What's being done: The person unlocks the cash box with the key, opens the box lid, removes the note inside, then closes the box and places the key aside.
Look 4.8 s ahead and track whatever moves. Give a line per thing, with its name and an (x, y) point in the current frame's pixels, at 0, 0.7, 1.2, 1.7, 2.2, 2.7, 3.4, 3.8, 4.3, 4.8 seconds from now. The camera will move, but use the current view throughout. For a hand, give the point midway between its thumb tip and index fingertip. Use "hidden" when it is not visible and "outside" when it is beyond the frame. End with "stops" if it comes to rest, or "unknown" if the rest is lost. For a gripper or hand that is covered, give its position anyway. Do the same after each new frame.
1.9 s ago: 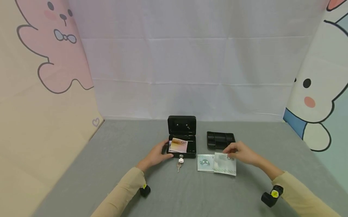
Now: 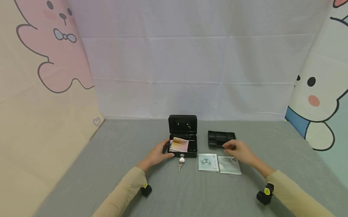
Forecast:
orange 20 banknote: (180, 145) (180, 145) (179, 145) (177, 145) (176, 144) (177, 145) (178, 145) (179, 144) (182, 142) (188, 141)
right hand: (223, 149) (195, 141) (181, 143) (178, 147) (179, 147) (177, 143) (179, 142) (180, 139) (182, 136) (188, 135)

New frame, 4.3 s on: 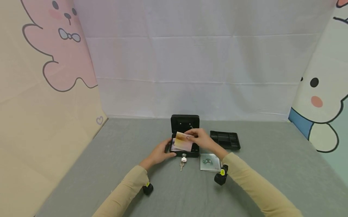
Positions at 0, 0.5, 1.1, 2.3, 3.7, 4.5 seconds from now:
orange 20 banknote: (184, 142) (190, 140) (203, 142) (230, 149) (256, 166) (254, 166)
right hand: (184, 136) (190, 135) (203, 136) (232, 143) (253, 157) (251, 159)

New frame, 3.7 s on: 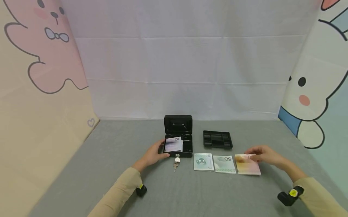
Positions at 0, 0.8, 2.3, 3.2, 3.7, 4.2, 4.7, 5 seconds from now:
right hand: (245, 156) (243, 157) (220, 146) (186, 146) (180, 144) (180, 142) stops

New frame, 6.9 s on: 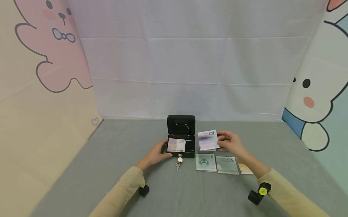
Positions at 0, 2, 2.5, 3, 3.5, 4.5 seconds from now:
blue-purple 10 banknote: (208, 140) hidden (270, 163) (271, 165) stops

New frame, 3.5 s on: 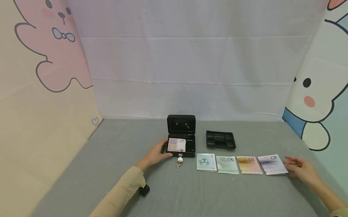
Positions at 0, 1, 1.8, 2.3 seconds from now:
right hand: (285, 161) (255, 135) (215, 133) (200, 136)

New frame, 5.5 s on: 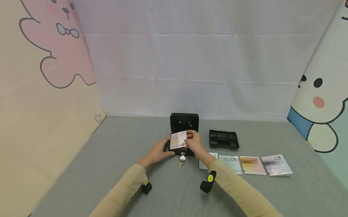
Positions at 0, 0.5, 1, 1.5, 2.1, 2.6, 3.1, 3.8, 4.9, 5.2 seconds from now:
pink 100 banknote: (178, 140) (184, 136) (192, 138) (205, 147) (212, 165) (212, 178) (211, 182) (210, 185) stops
right hand: (186, 136) (191, 132) (200, 133) (214, 143) (221, 160) (220, 173) (219, 179) (220, 182) (198, 153) (190, 143)

